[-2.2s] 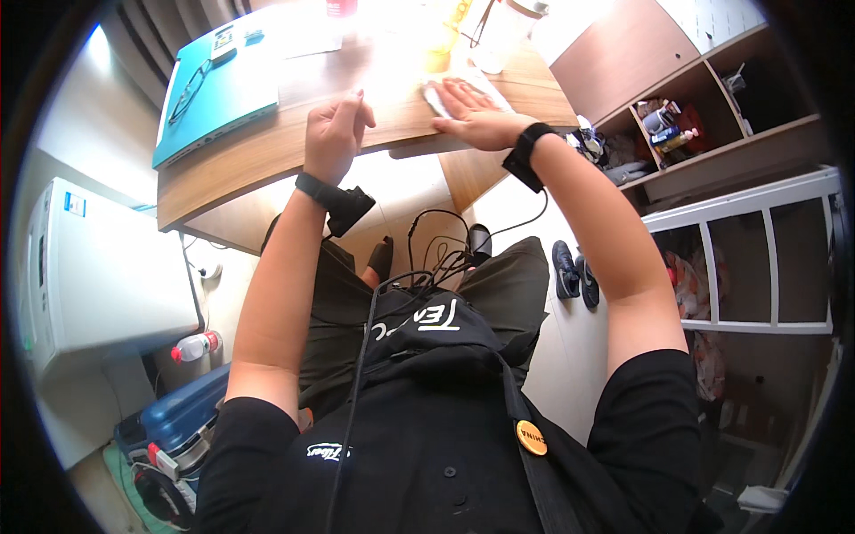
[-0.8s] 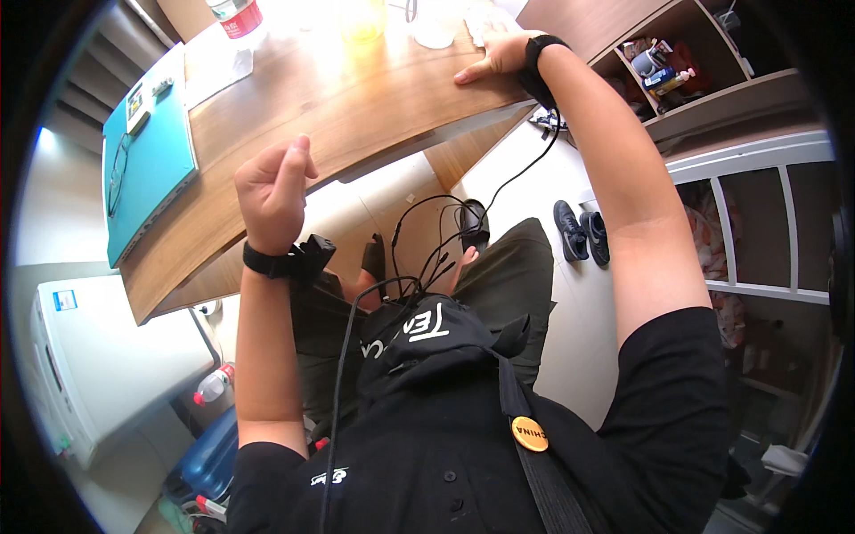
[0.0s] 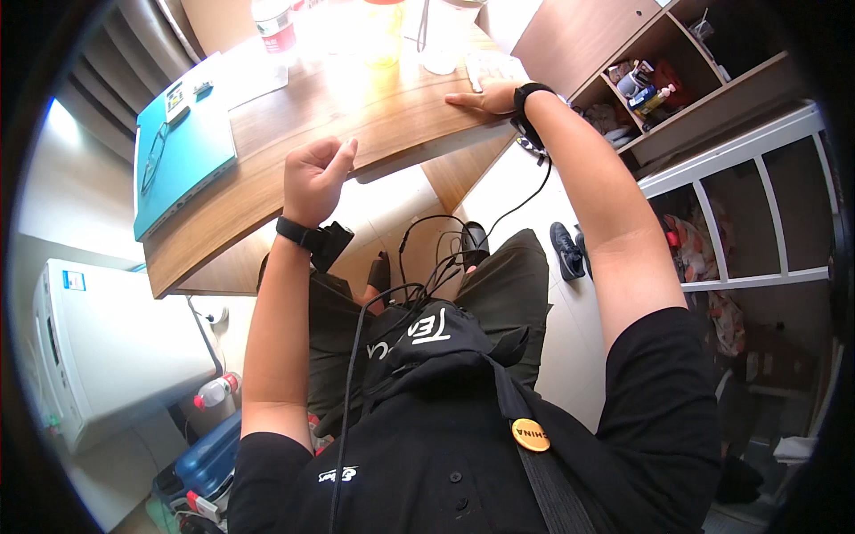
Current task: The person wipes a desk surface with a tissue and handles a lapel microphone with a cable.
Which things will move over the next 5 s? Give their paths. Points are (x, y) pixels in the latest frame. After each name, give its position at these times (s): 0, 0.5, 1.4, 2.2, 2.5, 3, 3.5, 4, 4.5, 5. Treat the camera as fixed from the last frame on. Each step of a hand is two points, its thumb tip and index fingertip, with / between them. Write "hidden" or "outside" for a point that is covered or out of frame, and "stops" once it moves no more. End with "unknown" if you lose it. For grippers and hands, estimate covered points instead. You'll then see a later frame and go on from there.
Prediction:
white tissue: (496, 71) (493, 72) (487, 72) (479, 70) (473, 67) (465, 66) (455, 67) (480, 52) (466, 58) (482, 80)
right hand: (445, 101)/(473, 74) (439, 95)/(472, 69) (432, 92)/(465, 64) (430, 92)/(458, 57) (422, 88)/(452, 63) (410, 88)/(445, 70) (417, 70)/(436, 55) (447, 62)/(451, 50) (436, 69)/(446, 65) (428, 108)/(461, 72)

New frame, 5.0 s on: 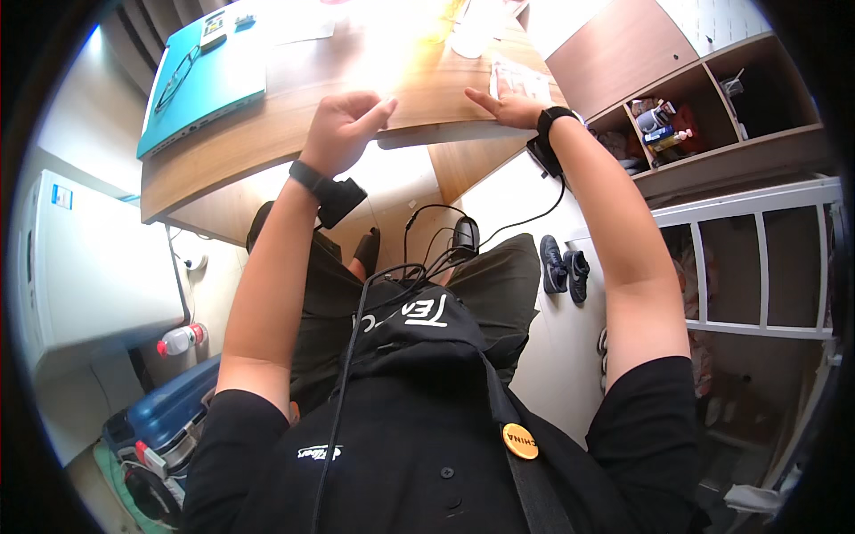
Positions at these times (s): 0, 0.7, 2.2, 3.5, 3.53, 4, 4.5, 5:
white tissue: (520, 81) (405, 94) (310, 92) (375, 62) (379, 60) (372, 31) (384, 46) (367, 87)
left hand: (393, 102)/(383, 126) (381, 106)/(375, 109) (365, 138)/(319, 90) (378, 84)/(374, 52) (380, 87)/(377, 52) (394, 63)/(375, 29) (387, 81)/(367, 30) (399, 147)/(373, 68)
right hand: (463, 94)/(499, 69) (355, 160)/(356, 96) unknown

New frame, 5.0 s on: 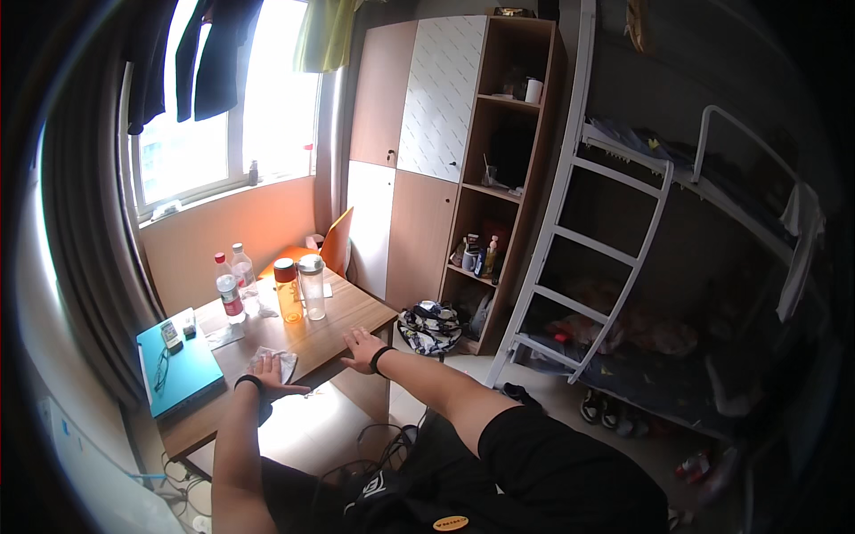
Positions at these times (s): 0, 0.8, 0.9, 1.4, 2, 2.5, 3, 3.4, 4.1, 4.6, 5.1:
white tissue: (274, 364) (269, 377) (264, 381) (257, 379) (262, 376) hidden hidden hidden hidden (257, 378) (252, 363)
left hand: (307, 390)/(272, 352) (292, 411)/(267, 365) (290, 413)/(264, 366) (289, 410)/(253, 364) (296, 407)/(259, 362) unknown
right hand: (342, 357)/(346, 330) (414, 353)/(415, 353) (421, 359)/(423, 359) (418, 383)/(417, 384) (431, 407)/(431, 411) (450, 410)/(456, 411) (442, 404)/(450, 408) (438, 406)/(445, 406) (430, 419)/(432, 415) (401, 420)/(397, 415) outside

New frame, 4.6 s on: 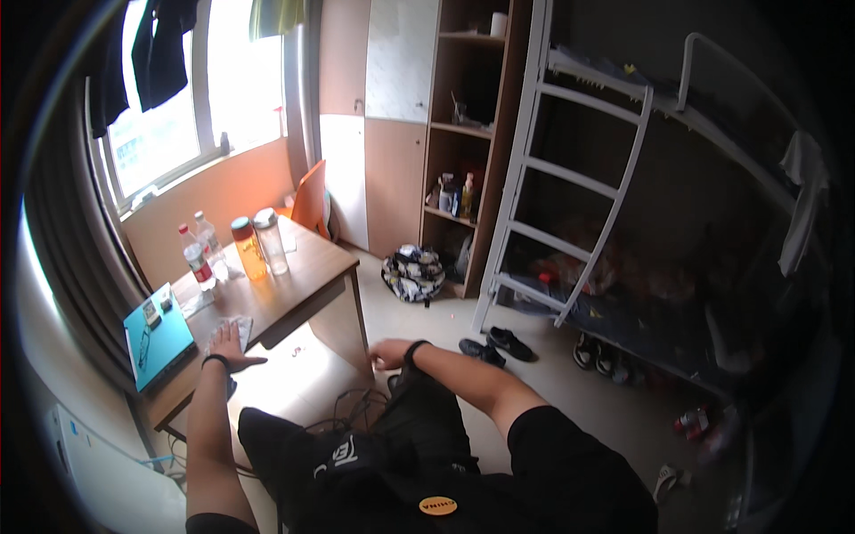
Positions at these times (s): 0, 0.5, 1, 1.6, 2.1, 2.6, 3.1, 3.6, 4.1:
left hand: (266, 358)/(233, 316) (256, 329)/(227, 307) (264, 330)/(230, 307) (265, 332)/(230, 308) unknown
right hand: (374, 364)/(371, 359) outside outside (358, 337)/(374, 334) (358, 361)/(358, 331) (353, 370)/(362, 338) (349, 375)/(357, 347) (349, 387)/(357, 356) (341, 378)/(355, 352)

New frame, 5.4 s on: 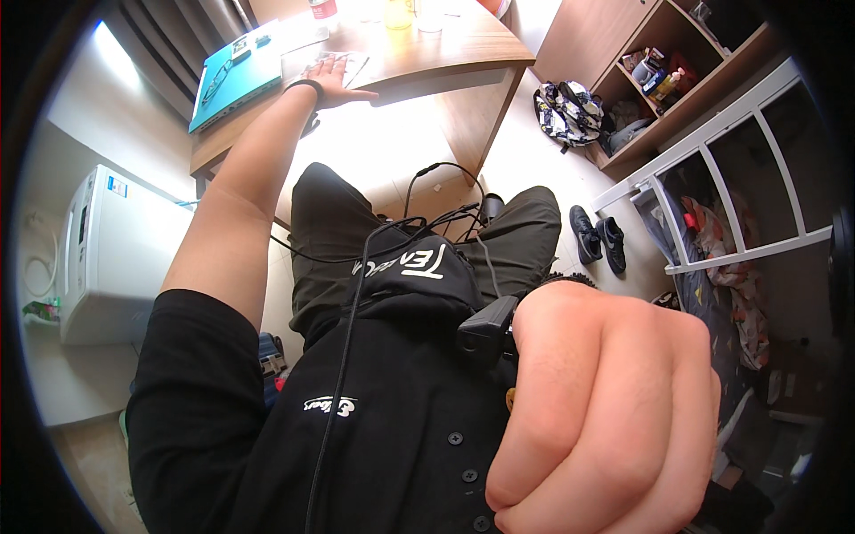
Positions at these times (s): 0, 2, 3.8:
right hand: (619, 523)/(626, 464) (586, 525)/(567, 517) (604, 517)/(588, 506)

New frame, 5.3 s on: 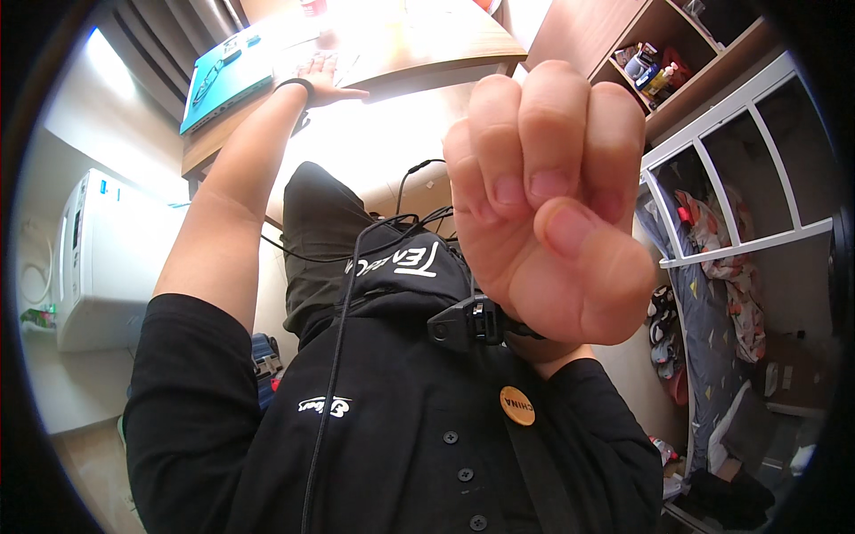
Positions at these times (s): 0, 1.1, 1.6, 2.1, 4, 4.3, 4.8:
white tissue: hidden (313, 68) (376, 60) (489, 41) (491, 21) stops
right hand: (549, 230)/(599, 199) (401, 140)/(435, 109) (359, 88)/(366, 53) (476, 53)/(495, 39) (681, 6)/outside (649, 5)/outside (626, 206)/(625, 198)

